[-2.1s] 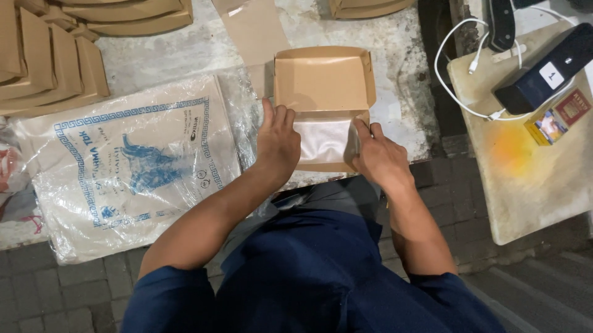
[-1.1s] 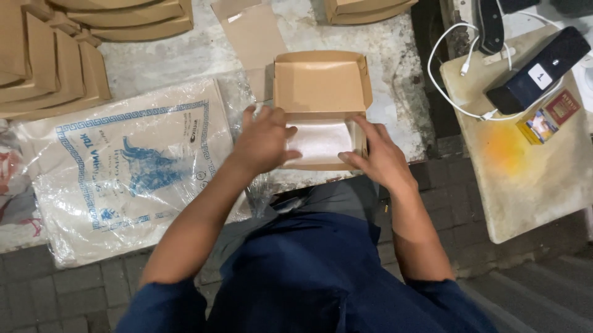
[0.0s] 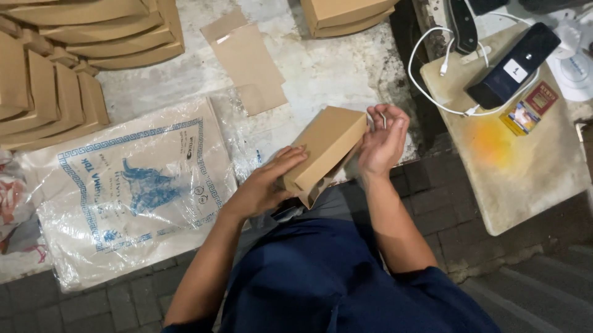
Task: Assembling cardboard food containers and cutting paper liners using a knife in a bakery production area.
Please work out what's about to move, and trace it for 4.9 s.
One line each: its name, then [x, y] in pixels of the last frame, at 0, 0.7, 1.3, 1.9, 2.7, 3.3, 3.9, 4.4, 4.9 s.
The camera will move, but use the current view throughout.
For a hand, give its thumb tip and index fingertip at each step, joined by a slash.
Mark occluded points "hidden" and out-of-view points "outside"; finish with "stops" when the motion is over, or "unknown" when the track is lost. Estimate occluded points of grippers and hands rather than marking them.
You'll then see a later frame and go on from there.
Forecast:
brown cardboard food box: [326, 153] [303, 141] [306, 137] [305, 138] [327, 134] outside outside stops
brown cardboard food box: [13, 74] [13, 74] [13, 74] [13, 74] [13, 74] [13, 74] [13, 74] outside outside
left hand: [298, 197]/[308, 153] [297, 183]/[284, 157] [307, 187]/[288, 150] [305, 188]/[287, 156] [332, 190]/[311, 138] [338, 1]/outside [288, 52]/[289, 20] outside outside
right hand: [405, 121]/[393, 112] [301, 199]/[314, 153] [299, 184]/[309, 149] [299, 177]/[309, 149] [334, 201]/[333, 150] [348, 142]/[359, 123] [348, 143]/[351, 136] [348, 139]/[350, 133] [338, 143]/[351, 132]

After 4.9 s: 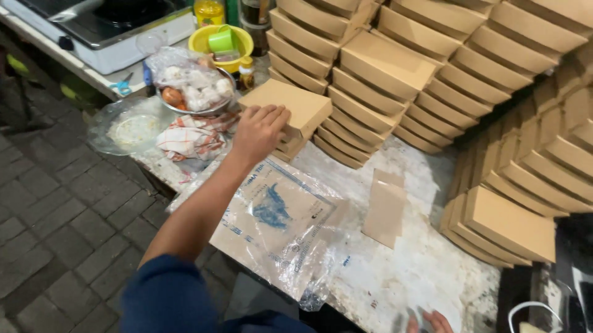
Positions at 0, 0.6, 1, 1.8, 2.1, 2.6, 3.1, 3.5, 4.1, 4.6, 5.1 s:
brown cardboard food box: [285, 106] [417, 303] [403, 319] [420, 311] [429, 308] [393, 279] [410, 271] [403, 271] [400, 271] [397, 269] [395, 268]
small paper liner: [383, 220] [383, 220] [383, 220] [382, 224] [383, 215] [428, 266] [401, 297] [396, 297] [389, 295] stops
left hand: [286, 129]/[291, 115] [398, 291]/[391, 274] [406, 277]/[403, 280] [376, 246]/[379, 231] [374, 235]/[372, 233] [386, 290]/[386, 286] [364, 293]/[367, 296] [364, 296]/[364, 295] [356, 296]/[353, 290] [366, 294]/[362, 293] [355, 284]/[355, 283]
right hand: [409, 312]/[426, 314] outside/[467, 303] outside/[464, 320] outside outside outside/[426, 329] [416, 330]/[442, 315] outside/[418, 318] outside/[410, 319] [412, 323]/[413, 298] [408, 327]/[414, 299]

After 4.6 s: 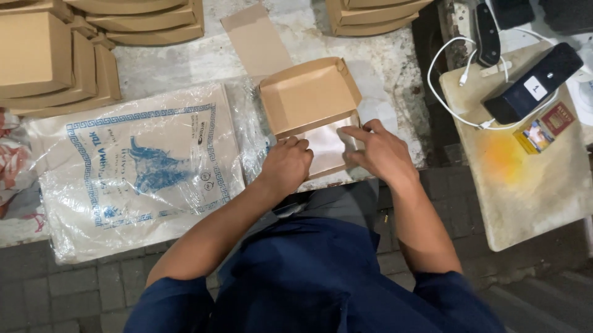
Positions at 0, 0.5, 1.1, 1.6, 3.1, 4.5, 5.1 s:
brown cardboard food box: [313, 118] [312, 119] [316, 118] [331, 112] [332, 112] outside outside
small paper liner: [324, 146] [323, 148] [320, 149] [341, 142] hidden hidden hidden
left hand: [306, 160]/[303, 160] [291, 160]/[290, 158] [291, 133]/[270, 116] [291, 134]/[271, 94] [318, 160]/[301, 111] [249, 100]/[237, 75] [61, 78]/[31, 58]
right hand: [354, 155]/[344, 131] [354, 157]/[347, 127] [358, 156]/[362, 129] [375, 149]/[388, 128] [348, 173]/[334, 151] [363, 148]/[363, 144] [357, 148]/[366, 131]

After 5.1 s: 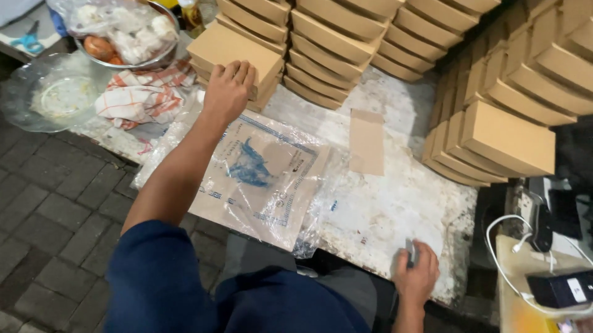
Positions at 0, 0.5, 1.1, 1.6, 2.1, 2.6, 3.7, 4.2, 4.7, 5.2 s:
brown cardboard food box: [235, 57] [401, 244] [381, 256] [397, 268] [418, 236] [424, 223] [382, 208] [383, 192] stops
small paper liner: [367, 142] [367, 142] [367, 142] [367, 142] [367, 163] [351, 204] [385, 184] [364, 210] [370, 211] [374, 224]
left hand: [256, 83]/[254, 65] [402, 270]/[399, 236] [390, 228]/[382, 209] [380, 177]/[384, 188] [361, 230]/[361, 194] [335, 252]/[342, 237] [366, 184]/[377, 168] [343, 204]/[340, 193] [343, 208]/[347, 201] [348, 199]/[355, 211]
right hand: [404, 251]/[418, 242] [369, 261]/[440, 245] [400, 277]/[434, 238] [439, 292]/[448, 260] [429, 294]/[455, 267] [436, 276]/[461, 264] [380, 256]/[380, 250] [378, 242]/[398, 232] [390, 243]/[405, 230] [408, 240]/[403, 234]

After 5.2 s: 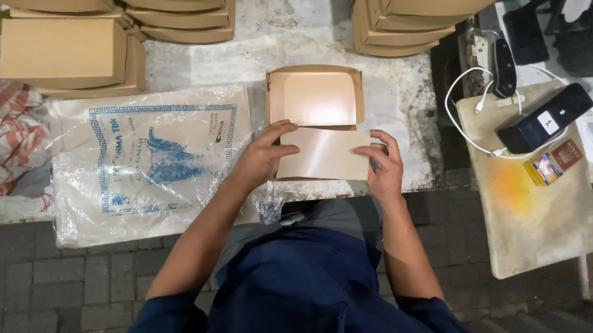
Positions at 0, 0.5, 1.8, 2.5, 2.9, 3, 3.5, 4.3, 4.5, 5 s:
brown cardboard food box: [315, 120] [313, 123] [312, 125] [315, 130] [311, 127] [311, 129] [313, 128] [322, 121] [339, 137] [336, 138]
small paper liner: [323, 154] [317, 153] [316, 155] [317, 162] [317, 158] [317, 159] [317, 158] [322, 143] [334, 148] hidden
left hand: [283, 144]/[296, 153] [286, 151]/[282, 157] [280, 155]/[280, 155] [284, 164]/[279, 167] [279, 168]/[274, 164] [279, 170]/[274, 164] [276, 171]/[274, 169] [279, 110]/[268, 92] [293, 153]/[297, 119] [306, 173]/[304, 146]
right hand: [364, 153]/[356, 150] [358, 150]/[350, 150] [348, 170]/[346, 140] [345, 160]/[347, 146] [350, 169]/[347, 146] [351, 170]/[348, 146] [352, 172]/[350, 142] [357, 167]/[378, 142] [376, 155]/[388, 136] [319, 181]/[335, 156]

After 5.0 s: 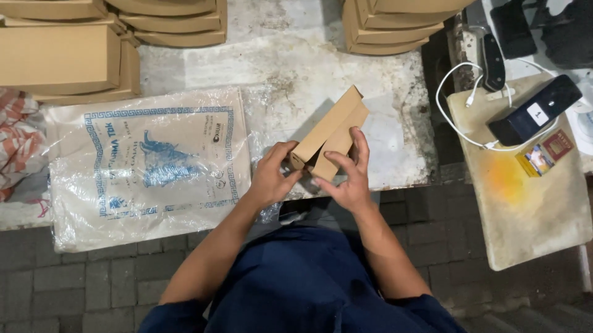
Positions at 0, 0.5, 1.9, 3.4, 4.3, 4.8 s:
brown cardboard food box: [329, 134] [322, 129] outside outside stops
large brown paper sheet: hidden hidden hidden [154, 166] [169, 170] [196, 162]
left hand: [301, 171]/[298, 144] [303, 173]/[297, 148] outside [247, 170]/[224, 151] [214, 176]/[210, 168] [266, 213]/[261, 182]
right hand: [313, 178]/[328, 153] [312, 169]/[319, 152] [376, 160]/[382, 144] [280, 174]/[272, 169] [271, 205]/[243, 180] [286, 171]/[276, 167]

